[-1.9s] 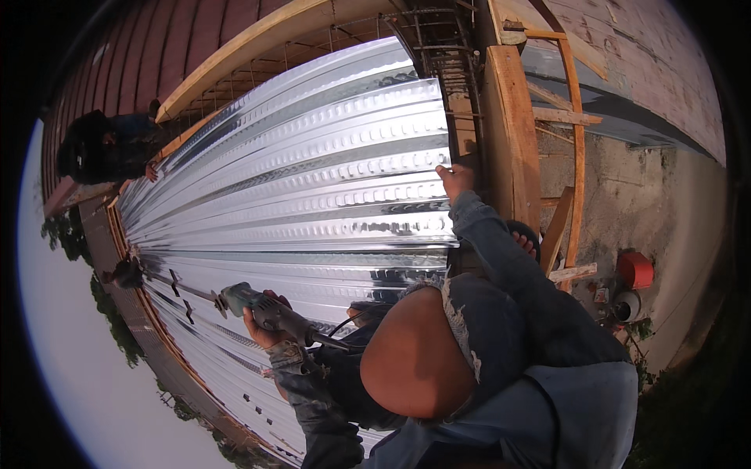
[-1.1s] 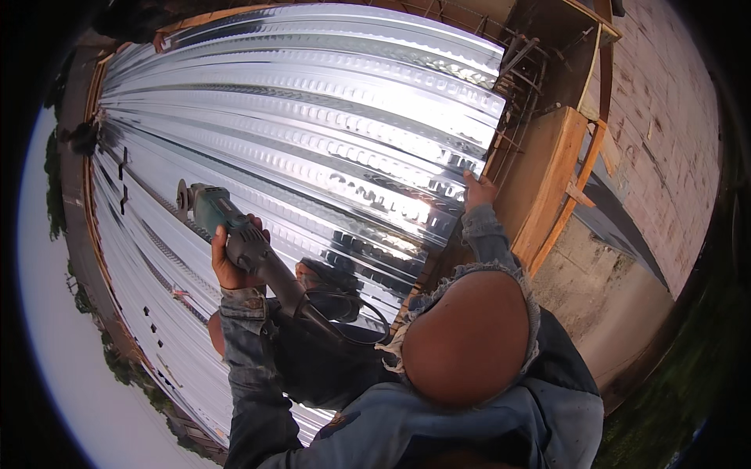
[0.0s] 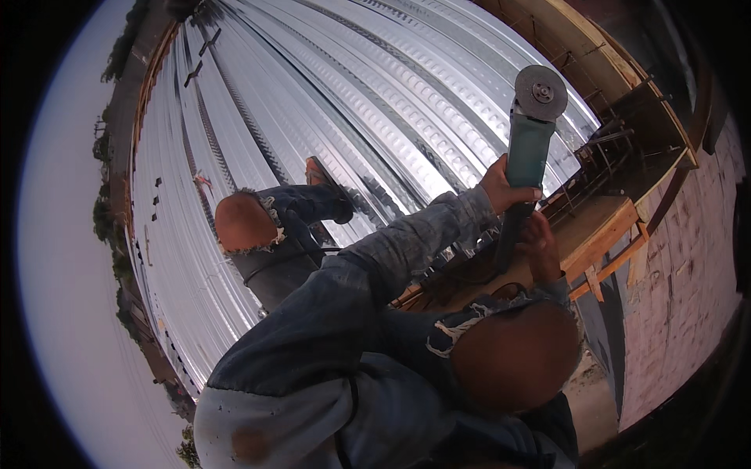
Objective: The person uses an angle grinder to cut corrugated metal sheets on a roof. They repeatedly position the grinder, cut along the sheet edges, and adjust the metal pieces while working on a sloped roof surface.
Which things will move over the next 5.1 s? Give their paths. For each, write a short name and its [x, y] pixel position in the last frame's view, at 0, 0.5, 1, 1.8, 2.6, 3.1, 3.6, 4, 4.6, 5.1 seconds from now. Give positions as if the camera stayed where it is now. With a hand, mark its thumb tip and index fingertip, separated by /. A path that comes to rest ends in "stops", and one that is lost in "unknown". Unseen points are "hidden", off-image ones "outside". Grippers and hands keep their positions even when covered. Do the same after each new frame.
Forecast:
teal corded angle grinder: [526, 164] [591, 242] [611, 274] [604, 264] [601, 265] [598, 269] [600, 265] [606, 264] [608, 273] [619, 267]
left hand: [538, 195]/[530, 166] [587, 276]/[593, 237] [555, 119]/[580, 76] [561, 97]/[594, 77] [547, 146]/[542, 93] [535, 150]/[533, 101] [538, 131]/[531, 93] [455, 150]/[408, 117] [457, 180]/[427, 138] [434, 170]/[408, 168]
right hand: [533, 234]/[531, 211] [549, 285]/[549, 268] [589, 291]/[580, 276] [591, 278]/[578, 260] [591, 280]/[577, 264] [587, 282]/[573, 266] [594, 271]/[583, 262] [595, 272]/[585, 262] [602, 287]/[586, 269] [621, 275]/[606, 259]

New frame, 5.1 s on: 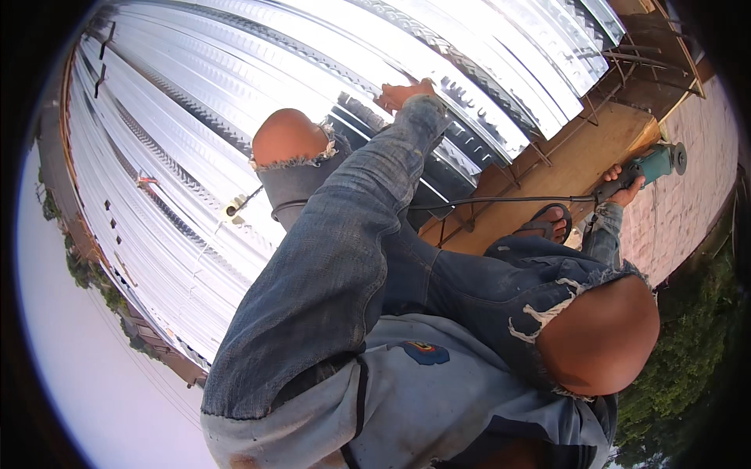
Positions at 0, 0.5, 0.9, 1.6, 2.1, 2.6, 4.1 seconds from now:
teal corded angle grinder: [640, 171] [648, 165] [639, 150] [639, 158] [639, 164] [639, 169] [642, 163]
left hand: [424, 82]/[389, 87] [422, 69]/[423, 75] [402, 69]/[396, 70] [396, 73]/[402, 80] [400, 73]/[403, 77] [398, 74]/[403, 82] [347, 55]/[336, 33]
right hand: [643, 180]/[624, 161] [651, 173]/[630, 153] [641, 159]/[619, 142] [635, 165]/[617, 154] [633, 170]/[615, 160] [630, 175]/[612, 166] [634, 169]/[620, 160]

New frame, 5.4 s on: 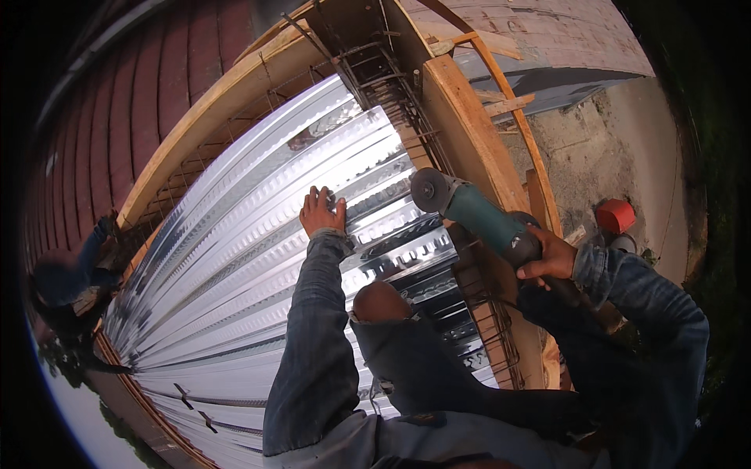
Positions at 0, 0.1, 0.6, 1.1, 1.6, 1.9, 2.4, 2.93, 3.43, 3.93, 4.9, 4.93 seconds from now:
teal corded angle grinder: [495, 229] [498, 236] [491, 238] [501, 214] [481, 224] [515, 242] [507, 233] [505, 214] [504, 214] [507, 212] [492, 252] [500, 255]
left hand: [343, 201]/[325, 187] [337, 204]/[320, 191] [328, 207]/[314, 193] [315, 231]/[294, 212] [331, 236]/[294, 213] [329, 232]/[281, 249] [325, 242]/[287, 269] [332, 247]/[296, 270] [331, 251]/[295, 274] [331, 249]/[295, 271] [342, 281]/[307, 273] [336, 287]/[307, 278]
right hand: [522, 277]/[514, 247] [529, 282]/[521, 237] [519, 279]/[504, 252] [524, 259]/[515, 245] [506, 267]/[504, 243] [557, 309]/[546, 272] [549, 282]/[534, 271] [545, 242]/[535, 247] [545, 241]/[535, 246] [546, 239]/[539, 244] [524, 289]/[520, 280] [521, 290]/[516, 281]

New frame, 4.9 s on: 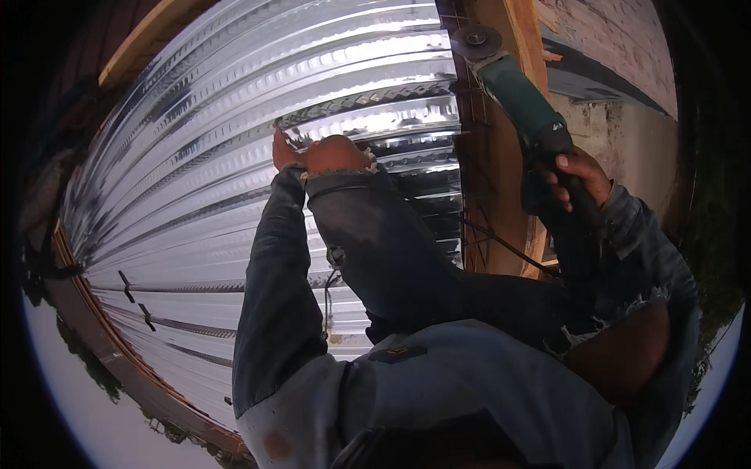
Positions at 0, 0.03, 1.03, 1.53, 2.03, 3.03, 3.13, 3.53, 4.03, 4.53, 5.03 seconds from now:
teal corded angle grinder: [528, 111] [537, 115] [595, 140] [609, 149] [605, 149] [573, 109] [547, 84] [466, 24] [466, 10] [459, 4] [459, 2]
notched corrugated metal sheet: [223, 94] [223, 94] [258, 42] [284, 22] [296, 25] [220, 74] stops
left hand: [319, 142]/[283, 126] [310, 149]/[281, 132] [420, 136]/[444, 117] [417, 133]/[435, 116] [414, 131]/[434, 114] [286, 117]/[260, 114] [276, 153]/[251, 158] [305, 159]/[281, 149] stops
right hand: [558, 155]/[545, 156] [556, 153]/[542, 154] [596, 154]/[579, 168] [615, 163]/[591, 150] [607, 166]/[587, 158] [581, 153]/[573, 143] [556, 129]/[554, 116] [470, 60]/[481, 36] [466, 42]/[478, 27] stops

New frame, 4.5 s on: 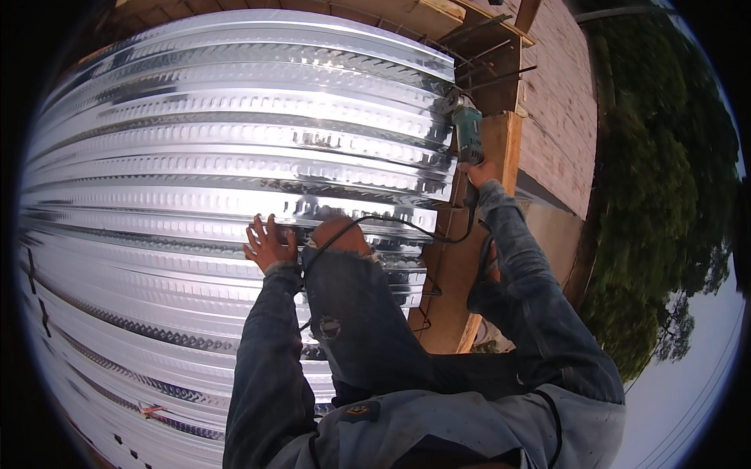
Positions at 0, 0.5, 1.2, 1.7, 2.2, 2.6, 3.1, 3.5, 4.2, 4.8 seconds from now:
teal corded angle grinder: [468, 136] [469, 135] [474, 134] [473, 132] [476, 156] [438, 138] [433, 123] [425, 123] [424, 121] [416, 120]
right hand: [460, 165]/[471, 156] [461, 166]/[472, 154] [469, 163]/[474, 156] [469, 160]/[474, 155] [464, 174]/[465, 182] [427, 141]/[427, 146] [398, 118]/[409, 120] [375, 126]/[396, 120] [368, 124]/[392, 120] [366, 116]/[386, 121]

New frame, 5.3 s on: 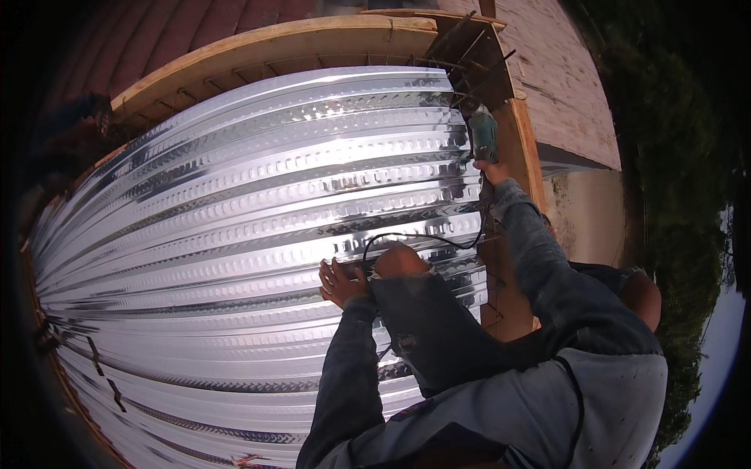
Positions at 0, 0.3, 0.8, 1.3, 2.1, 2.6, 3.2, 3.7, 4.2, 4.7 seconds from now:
teal corded angle grinder: [483, 141] [489, 142] [481, 140] [492, 154] [362, 186] [264, 331] [323, 421] [311, 414] [322, 391] [305, 387]
notched corrugated metal sheet: [246, 170] [246, 170] [246, 170] [246, 170] [246, 170] [323, 177] [301, 163] [309, 158] [312, 194] [312, 194]
right hand: [473, 165]/[481, 163] [490, 168]/[495, 159] [486, 168]/[488, 154] [500, 169]/[492, 175] [410, 245]/[391, 209] [468, 185]/[470, 174] [456, 171]/[452, 181] [455, 169]/[452, 179] [457, 233]/[456, 224] [455, 231]/[456, 224]

